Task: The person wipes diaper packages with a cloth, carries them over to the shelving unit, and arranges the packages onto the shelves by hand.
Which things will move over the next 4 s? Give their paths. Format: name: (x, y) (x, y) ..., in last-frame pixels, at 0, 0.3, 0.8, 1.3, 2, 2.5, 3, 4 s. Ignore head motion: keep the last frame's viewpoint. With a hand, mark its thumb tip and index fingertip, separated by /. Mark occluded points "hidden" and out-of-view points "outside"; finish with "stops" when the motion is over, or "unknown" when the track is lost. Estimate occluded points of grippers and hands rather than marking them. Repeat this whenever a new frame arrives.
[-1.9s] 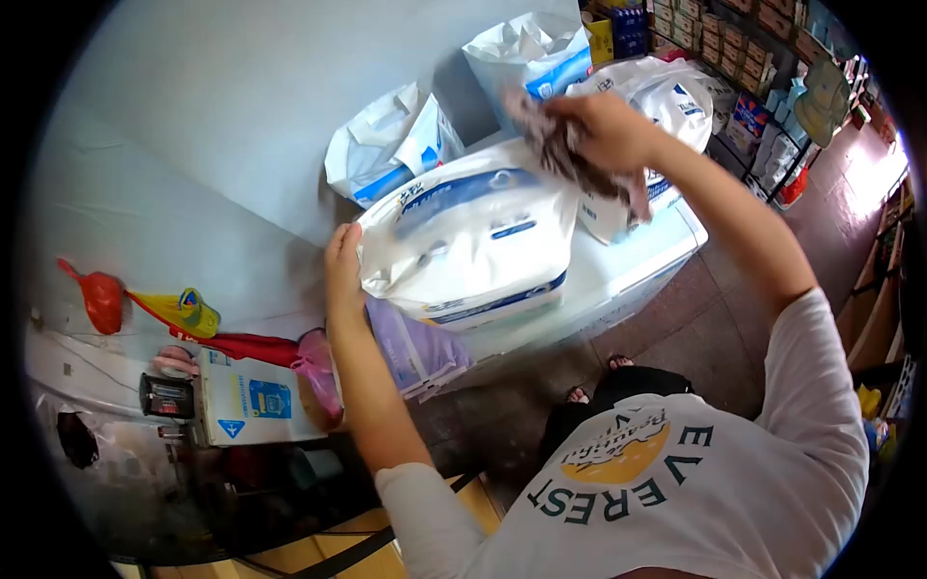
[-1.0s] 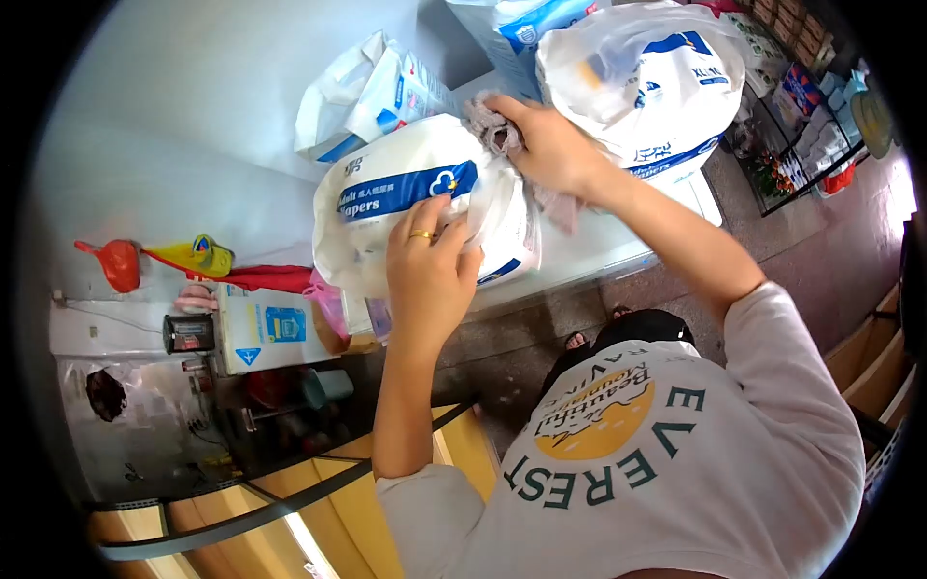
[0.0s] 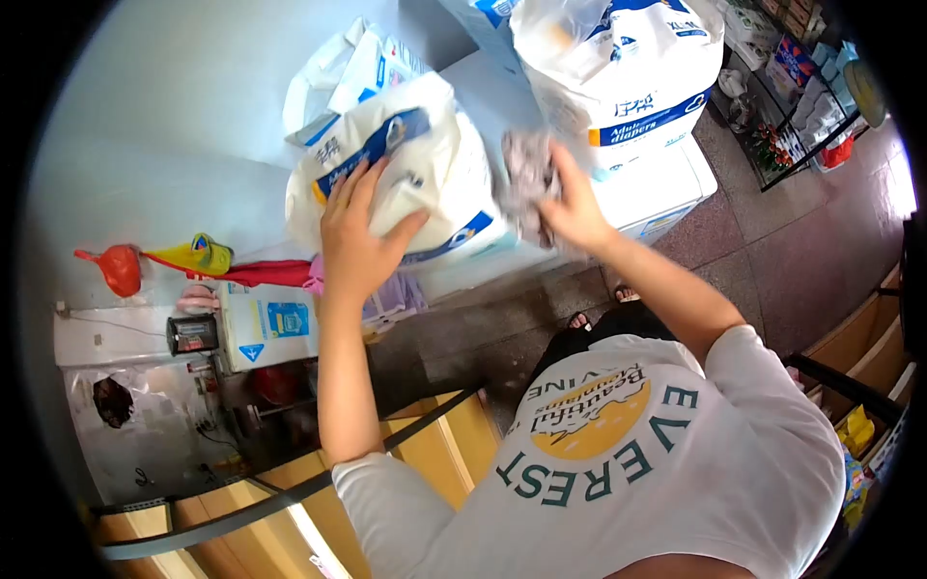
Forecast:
gray-pink cloth: (530, 181) (485, 115) (503, 196) (554, 216) (506, 268) (499, 222) (466, 305) (352, 262)
white adult diaper pack: (398, 177) (414, 178) (427, 193) (441, 190) (439, 183) (443, 186) (418, 181) (481, 164)
left hand: (420, 213)/(384, 163) (463, 163)/(423, 130) (390, 259)/(345, 195) (377, 232)/(371, 198) (380, 231)/(375, 204) (382, 221)/(376, 198) (435, 336)/(377, 329) (372, 278)/(335, 263)
right hand: (534, 194)/(537, 140) (491, 154)/(503, 100) (518, 232)/(501, 211) (566, 226)/(543, 215) (504, 291)/(475, 282) (526, 222)/(501, 211) (473, 313)/(463, 276) (482, 249)/(444, 234)

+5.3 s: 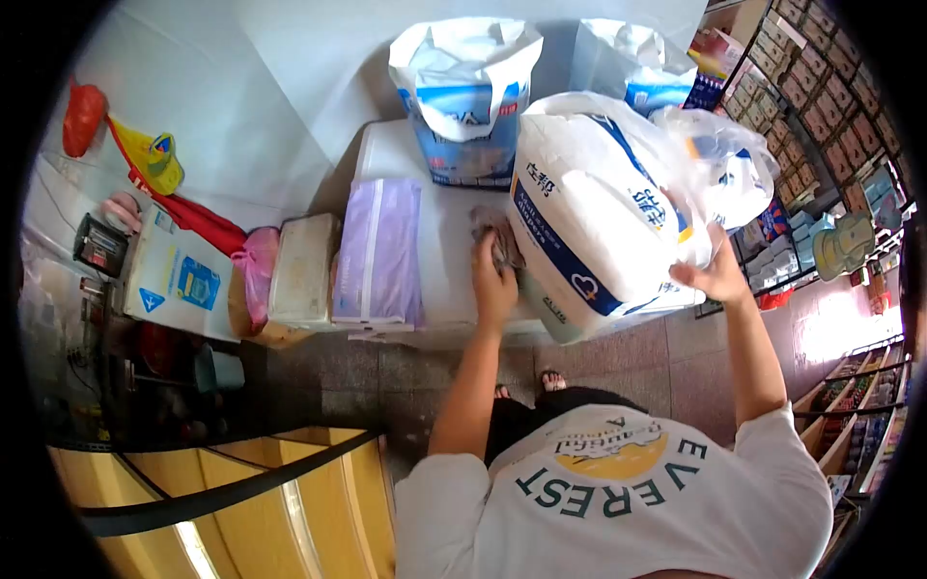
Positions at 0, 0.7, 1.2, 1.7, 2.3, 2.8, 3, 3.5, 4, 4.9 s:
gray-pink cloth: (497, 239) (506, 270) (508, 381) (544, 311) (421, 352) (470, 324) (477, 245) (495, 375) (390, 244) (355, 230)
white adult diaper pack: (605, 214) (613, 207) (609, 212) (601, 218) (578, 244) (554, 201) (560, 190) (545, 184) (568, 122) (575, 106)
left hand: (501, 262)/(492, 232) (531, 303)/(519, 272) (500, 387)/(499, 361) (572, 350)/(571, 331) (417, 364)/(398, 332) (477, 338)/(453, 309) (517, 290)/(491, 262) (481, 380)/(461, 352) (477, 299)/(432, 270) (420, 273)/(354, 221)
right hand: (674, 272)/(670, 211) (670, 261)/(672, 214) (681, 256)/(679, 215) (528, 155)/(589, 71) (569, 168)/(558, 162) (622, 233)/(601, 233) (588, 303)/(569, 180) (587, 220)/(581, 189) (725, 46)/(701, 41) (739, 42)/(714, 40)

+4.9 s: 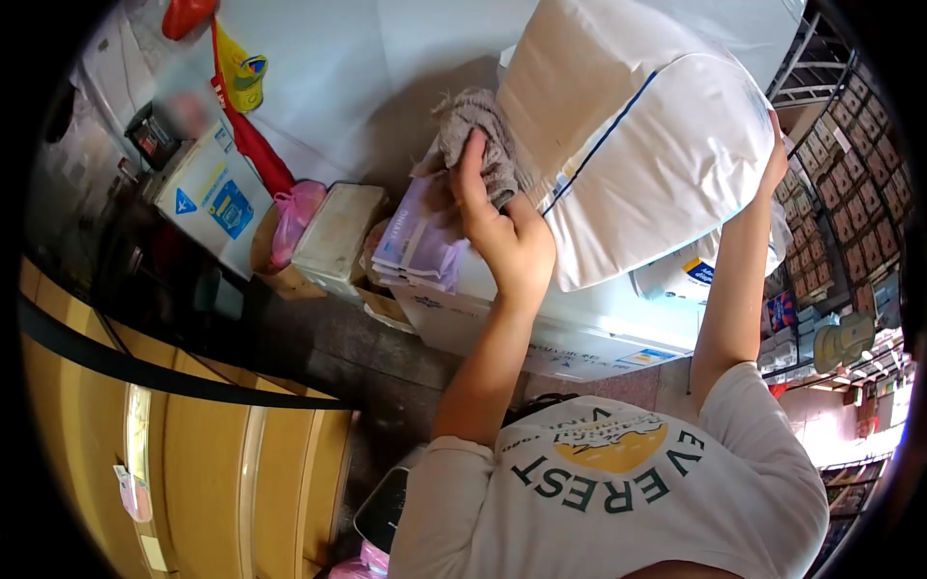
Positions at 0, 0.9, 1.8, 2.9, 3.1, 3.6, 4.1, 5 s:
gray-pink cloth: (472, 145) (535, 156) (457, 350) (574, 385) (585, 383) (738, 292) (679, 204) (656, 273)
white adult diaper pack: (634, 145) (656, 116) (622, 176) (570, 179) (570, 179) (570, 179) (570, 179) (578, 183)
white adult diaper pack: (695, 268) (695, 268) (695, 268) (757, 245) (758, 239) (746, 239) (742, 246) (793, 345)
left hand: (505, 195)/(476, 137) (552, 209)/(554, 159) (441, 341)/(435, 309) (608, 379)/(589, 345) (624, 377)/(596, 349) (790, 353)/(813, 345) (720, 264)/(735, 235) (599, 131)/(595, 110)
right hand: (768, 112)/(751, 110) (770, 80)/(760, 82) (671, 70)/(675, 84) (751, 243)/(751, 220) (770, 204)/(763, 209) (802, 236)/(786, 224) (800, 263)/(786, 253) (844, 319)/(841, 321)

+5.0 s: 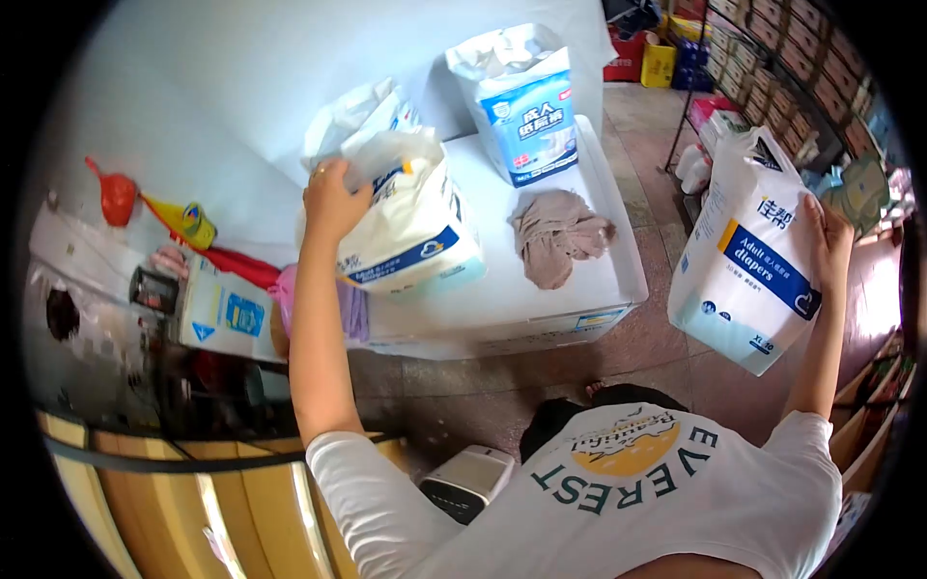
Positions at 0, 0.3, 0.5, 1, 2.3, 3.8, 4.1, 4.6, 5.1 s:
white adult diaper pack: (398, 214) (410, 212) (425, 225) (585, 433) (553, 526) (414, 465) (404, 469) (415, 446) (431, 449)
white adult diaper pack: (750, 258) (767, 266) (774, 263) (753, 285) (490, 460) (358, 385) (359, 384) (349, 381) (351, 394)
blue diaper pack with white handles: (359, 116) (359, 116) (359, 116) (359, 116) (359, 116) (365, 149) (364, 143) (592, 90) (607, 110)
left hand: (358, 181)/(349, 164) (345, 143)/(336, 154) (282, 141)/(271, 149) (581, 416)/(558, 412) (502, 532)/(487, 508) (361, 438)/(343, 427) (352, 437)/(337, 423) (351, 422)/(339, 412) (356, 449)/(337, 435)
right hand: (810, 199)/(811, 200) (828, 226)/(827, 226) (829, 236)/(835, 205) (762, 276)/(755, 247) (536, 169)/(516, 150) (320, 97)/(319, 105) (334, 74)/(337, 65) outside (521, 65)/(496, 33)

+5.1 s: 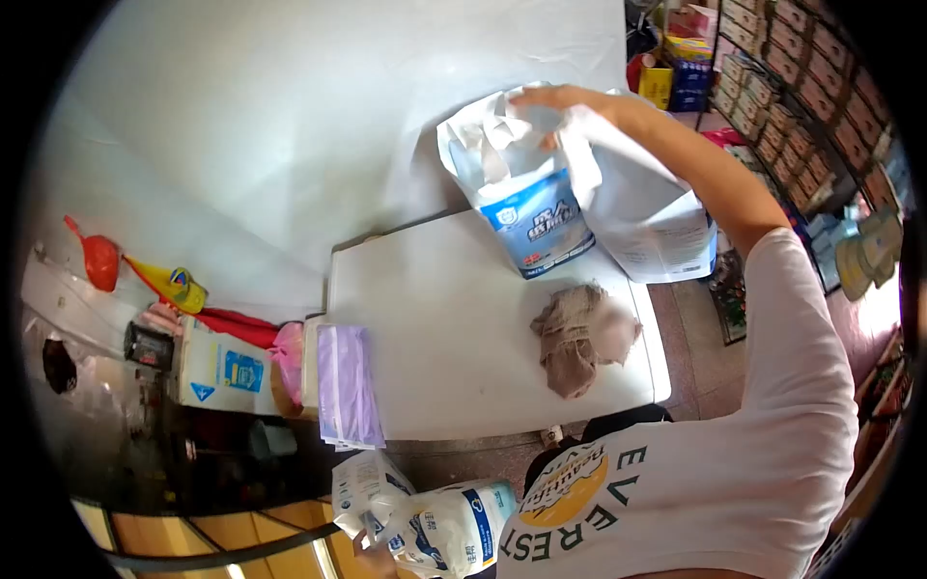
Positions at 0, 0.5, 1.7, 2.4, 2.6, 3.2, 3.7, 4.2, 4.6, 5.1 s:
white adult diaper pack: (452, 530) (527, 559) (655, 439) (630, 310) (620, 275) (587, 188) (598, 139) (577, 104) (556, 108) (523, 103)
white adult diaper pack: (369, 492) (439, 539) hidden hidden hidden hidden hidden hidden (568, 124) (525, 133)
blue diaper pack with white handles: (645, 203) (741, 180) (714, 135) (647, 75) (635, 64) (570, 48) (511, 30) (481, 43) (447, 72) (433, 98)
blue diaper pack with white handles: (519, 185) (598, 165) (668, 107) (618, 59) (609, 51) (547, 43) (483, 39) (454, 64) (438, 98) (433, 127)
left hand: (381, 542)/(360, 530) outside (661, 453)/(647, 462) (582, 255)/(572, 263) (579, 226)/(571, 234) (553, 184)/(550, 192) (598, 141)/(604, 147) (597, 95)/(600, 100) (573, 101)/(579, 107) (537, 108)/(539, 114)
right hand: (546, 149)/(512, 100) (644, 78)/(635, 68) (695, 99)/(689, 91) (640, 51)/(636, 46) (627, 45)/(624, 42) (559, 38)/(557, 35) (495, 30)/(490, 29) (458, 51)/(452, 53) (440, 81)/(435, 84) (425, 107)/(425, 111)

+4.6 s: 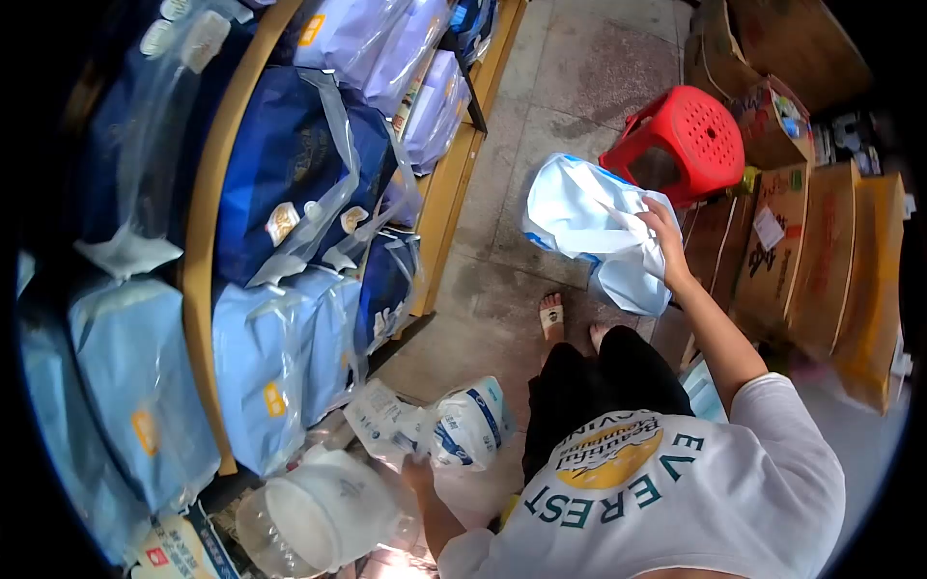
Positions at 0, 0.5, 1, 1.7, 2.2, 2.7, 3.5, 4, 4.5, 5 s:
white adult diaper pack: (469, 424) (520, 384) (502, 309) (455, 292) (488, 298) (496, 300) (507, 328) (502, 323) stops
white adult diaper pack: (385, 421) (443, 351) (452, 259) (450, 229) (455, 245) (461, 248) (458, 291) (453, 290) (447, 288) (445, 286)
blue diaper pack with white handles: (634, 275) (612, 202) (609, 195) (560, 191) (537, 166) (547, 177) (535, 190) (495, 201) (489, 193) (515, 155)
blue diaper pack with white handles: (579, 210) (543, 170) (541, 174) (500, 178) (486, 178) (494, 177) (483, 208) (453, 219) stops
left hand: (427, 457)/(412, 456) (462, 404)/(453, 397) (468, 329)/(462, 321) (432, 264)/(425, 262) (457, 303)/(453, 296) (452, 318)/(449, 320) (463, 340)/(467, 349) (464, 342)/(468, 350) (455, 331)/(459, 339) (458, 338)/(457, 340)
right hand: (638, 236)/(636, 216) (607, 165)/(597, 163) (603, 169)/(594, 157) (540, 159)/(534, 154) (513, 147)/(507, 143) (519, 147)/(513, 142) (498, 157)/(491, 153) (452, 161)/(449, 158) (453, 160)/(454, 144) (484, 107)/(489, 122)

